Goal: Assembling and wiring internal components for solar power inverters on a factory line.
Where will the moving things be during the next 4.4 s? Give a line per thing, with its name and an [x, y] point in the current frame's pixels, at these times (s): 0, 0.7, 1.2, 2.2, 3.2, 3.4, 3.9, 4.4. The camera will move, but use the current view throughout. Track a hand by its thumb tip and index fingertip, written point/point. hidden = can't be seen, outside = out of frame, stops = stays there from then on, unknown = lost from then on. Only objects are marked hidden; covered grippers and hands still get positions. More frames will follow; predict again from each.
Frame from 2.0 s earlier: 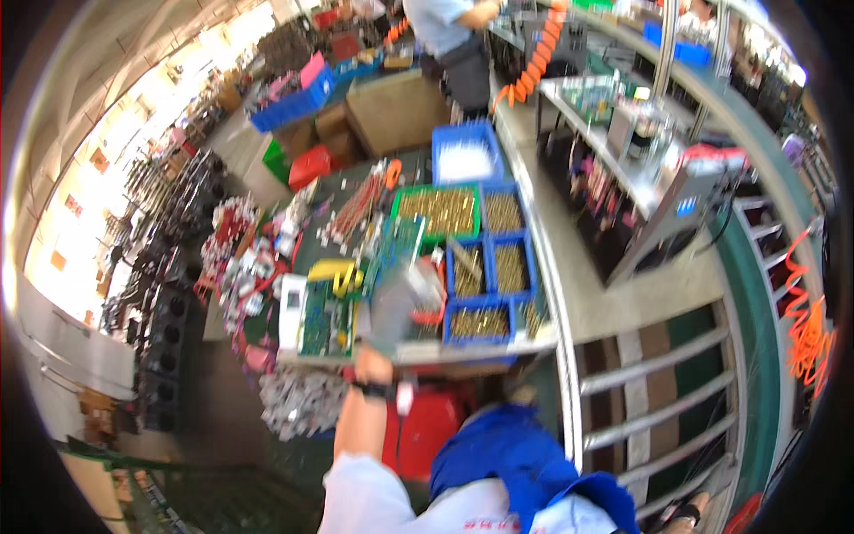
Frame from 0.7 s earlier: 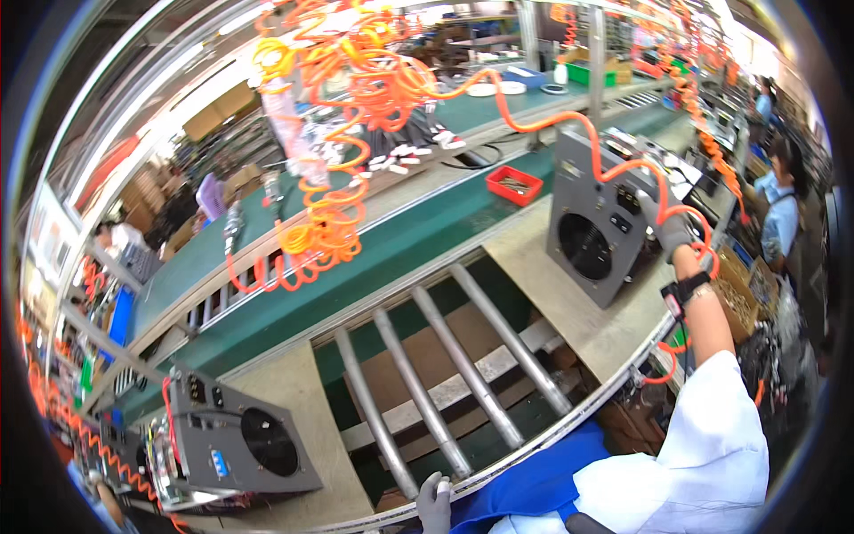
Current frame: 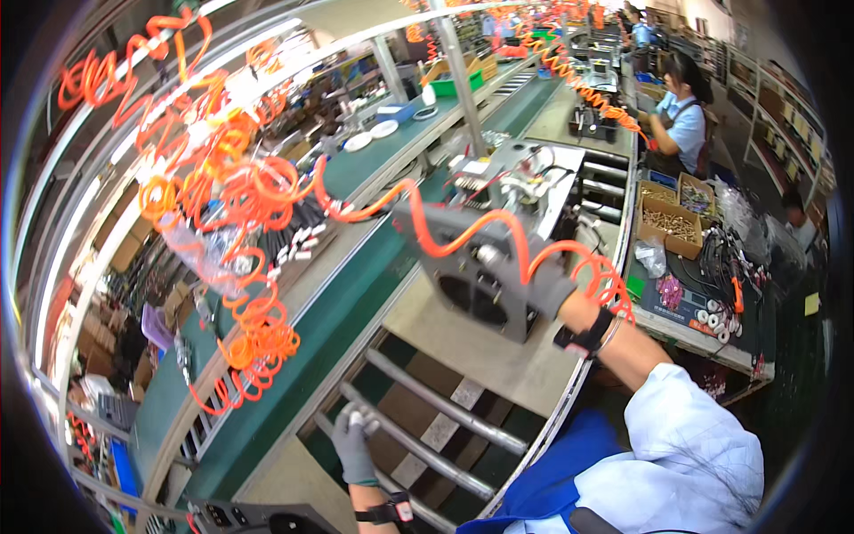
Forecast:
open inverter chassis with transformer: [500, 240] [445, 317] [409, 359] [413, 411] [453, 332] [460, 348] [440, 409] [437, 374]
left hand: [356, 413]/[356, 402] [296, 307]/[308, 321] [267, 387]/[285, 400] outside [435, 453]/[430, 442] [349, 431]/[348, 421] [309, 434]/[317, 436] [363, 469]/[364, 465]
right hand: [487, 257]/[489, 225] [475, 330]/[490, 277] [460, 361]/[465, 308] [572, 435]/[549, 405] [563, 265]/[548, 265] [569, 259]/[557, 271] [517, 283]/[534, 312] [516, 179]/[499, 184]

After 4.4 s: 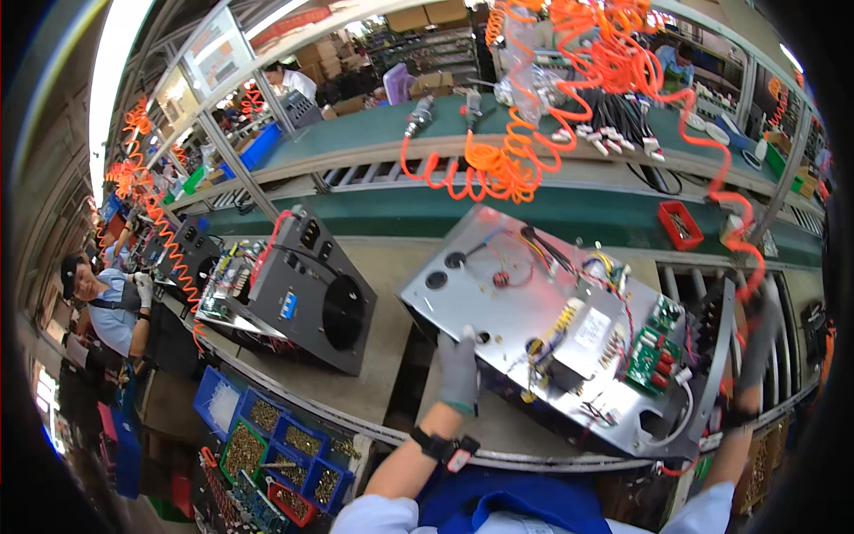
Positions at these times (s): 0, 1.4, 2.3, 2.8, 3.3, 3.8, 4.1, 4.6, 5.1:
open inverter chassis with transformer: [567, 334] [581, 328] [538, 315] [527, 324] [514, 280] stops
left hand: [466, 326]/[468, 324] [446, 390]/[430, 372] [402, 368]/[395, 363] [401, 375]/[392, 358] [364, 366]/[351, 351] [486, 416]/[485, 398] [509, 433]/[512, 423] [550, 441]/[550, 429] [568, 441]/[566, 433]
right hand: [769, 289]/[758, 276] [750, 315]/[754, 305] [677, 311]/[676, 305] [624, 239]/[641, 241] [570, 256]/[582, 252] [659, 511]/[663, 504] outside unknown

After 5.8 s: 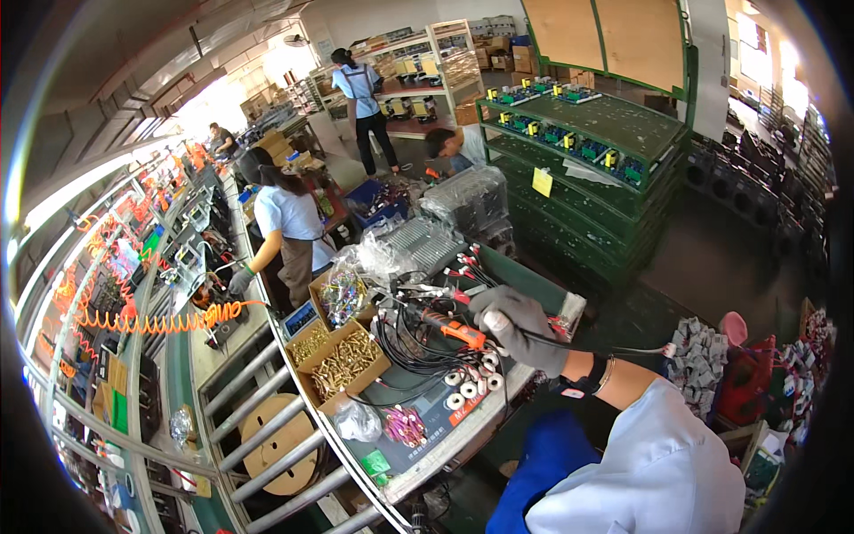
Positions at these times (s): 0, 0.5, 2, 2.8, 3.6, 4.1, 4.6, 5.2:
black cable with white connector: [574, 347] [575, 458] [574, 476] [588, 465] hidden hidden hidden [445, 465]
left hand: outside outside/[425, 532] [474, 518]/[470, 506] [514, 503]/[519, 494] [578, 517]/[584, 508] [573, 516]/[579, 504] [534, 507]/[536, 491] outside/[465, 530]
right hand: [491, 319]/[485, 320] [477, 479]/[475, 470] [487, 513]/[488, 513] [668, 471]/[652, 464] unknown

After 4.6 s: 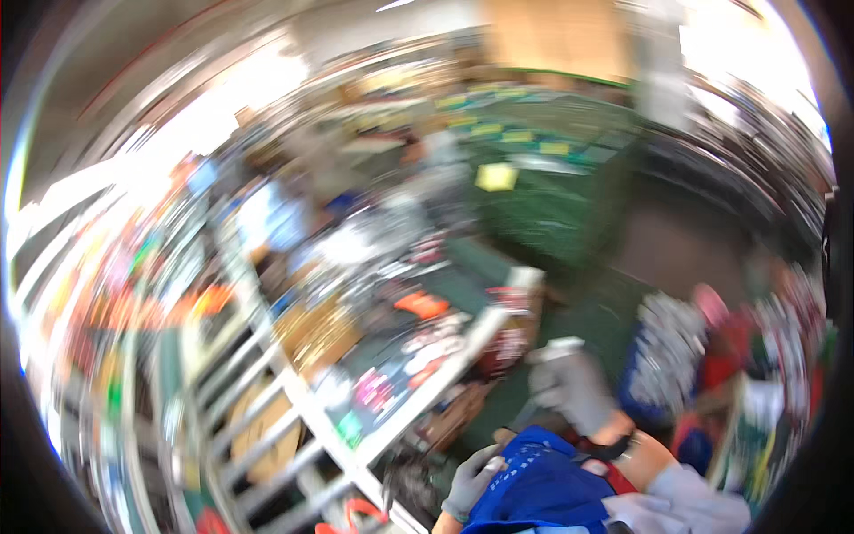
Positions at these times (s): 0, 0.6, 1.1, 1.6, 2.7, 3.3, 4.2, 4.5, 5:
black cable with white connector: hidden [400, 403] [286, 525] outside outside hidden hidden hidden hidden
left hand: [497, 460]/[499, 447] [436, 493]/[429, 483] outside outside outside outside outside [629, 472]/[627, 472] [660, 444]/[657, 443]
right hand: [551, 361]/[542, 365] [390, 438]/[396, 443] outside outside outside outside [474, 523]/[462, 524] outside outside

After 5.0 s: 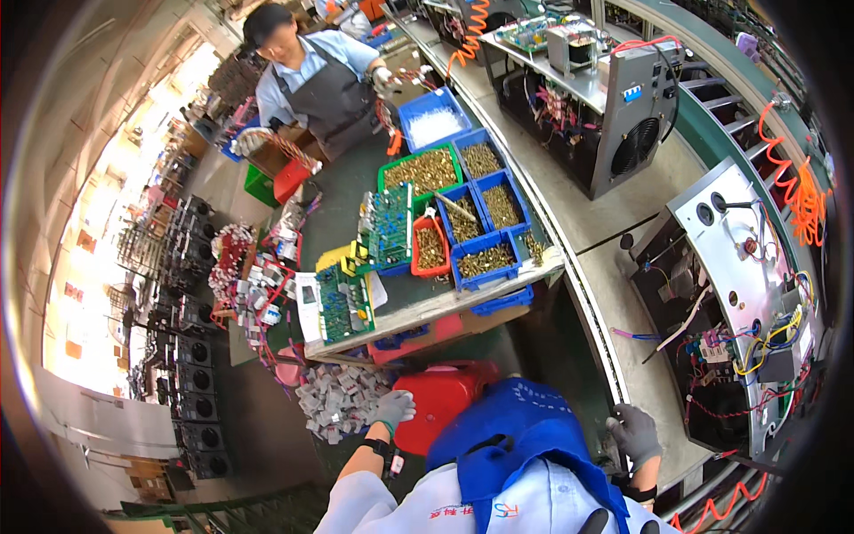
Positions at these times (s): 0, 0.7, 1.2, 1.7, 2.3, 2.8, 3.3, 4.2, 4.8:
circuit breaker with red wires: hidden hidden hidden hidden hidden [192, 240] [753, 460] hidden [790, 402]
left hand: [410, 395]/[411, 395] [441, 451]/[443, 448] [456, 470]/[458, 471] [318, 377]/[319, 373] [275, 306]/[269, 314] [214, 279]/[216, 278] [610, 450]/[614, 436] [771, 436]/[774, 430] [769, 432]/[788, 390]
right hand: [608, 423]/[616, 409] [576, 366]/[578, 348] [578, 358]/[576, 341] [529, 347]/[531, 331] [462, 339]/[476, 325] [418, 314]/[430, 291] unknown

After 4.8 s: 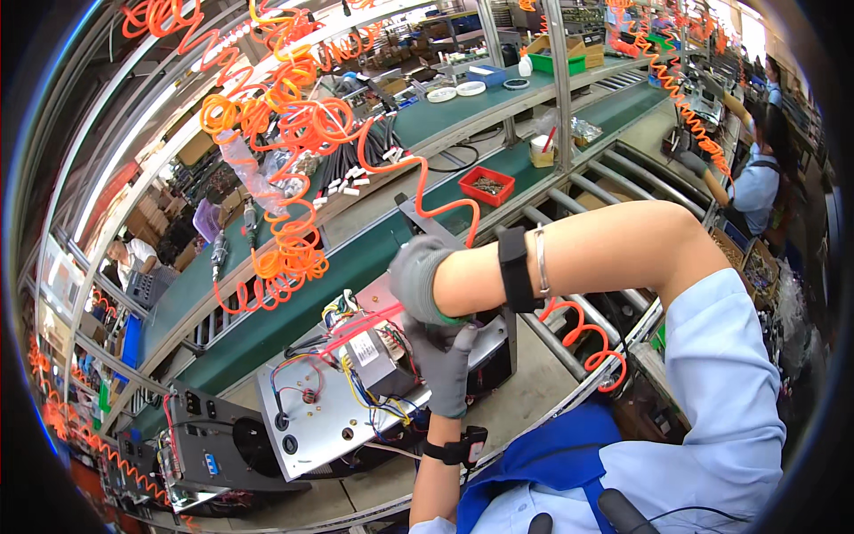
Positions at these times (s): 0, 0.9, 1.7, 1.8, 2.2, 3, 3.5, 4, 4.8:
circuit breaker with red wires: [434, 320] [470, 326] [472, 320] [475, 317] [475, 306] [472, 308] [472, 308] hidden hidden
left hand: [473, 324]/[431, 306] [483, 353]/[445, 320] [488, 343]/[458, 309] [480, 339]/[459, 308] [491, 327]/[466, 294] [493, 365]/[463, 353] [396, 530]/outside outside outside
right hand: [446, 305]/[434, 293] [475, 288]/[468, 272] [425, 313]/[417, 301] [412, 303]/[409, 292] [469, 248]/[450, 213] [542, 350]/[525, 322] [440, 495]/[435, 469] [394, 532]/[372, 504] [406, 523]/[381, 505]

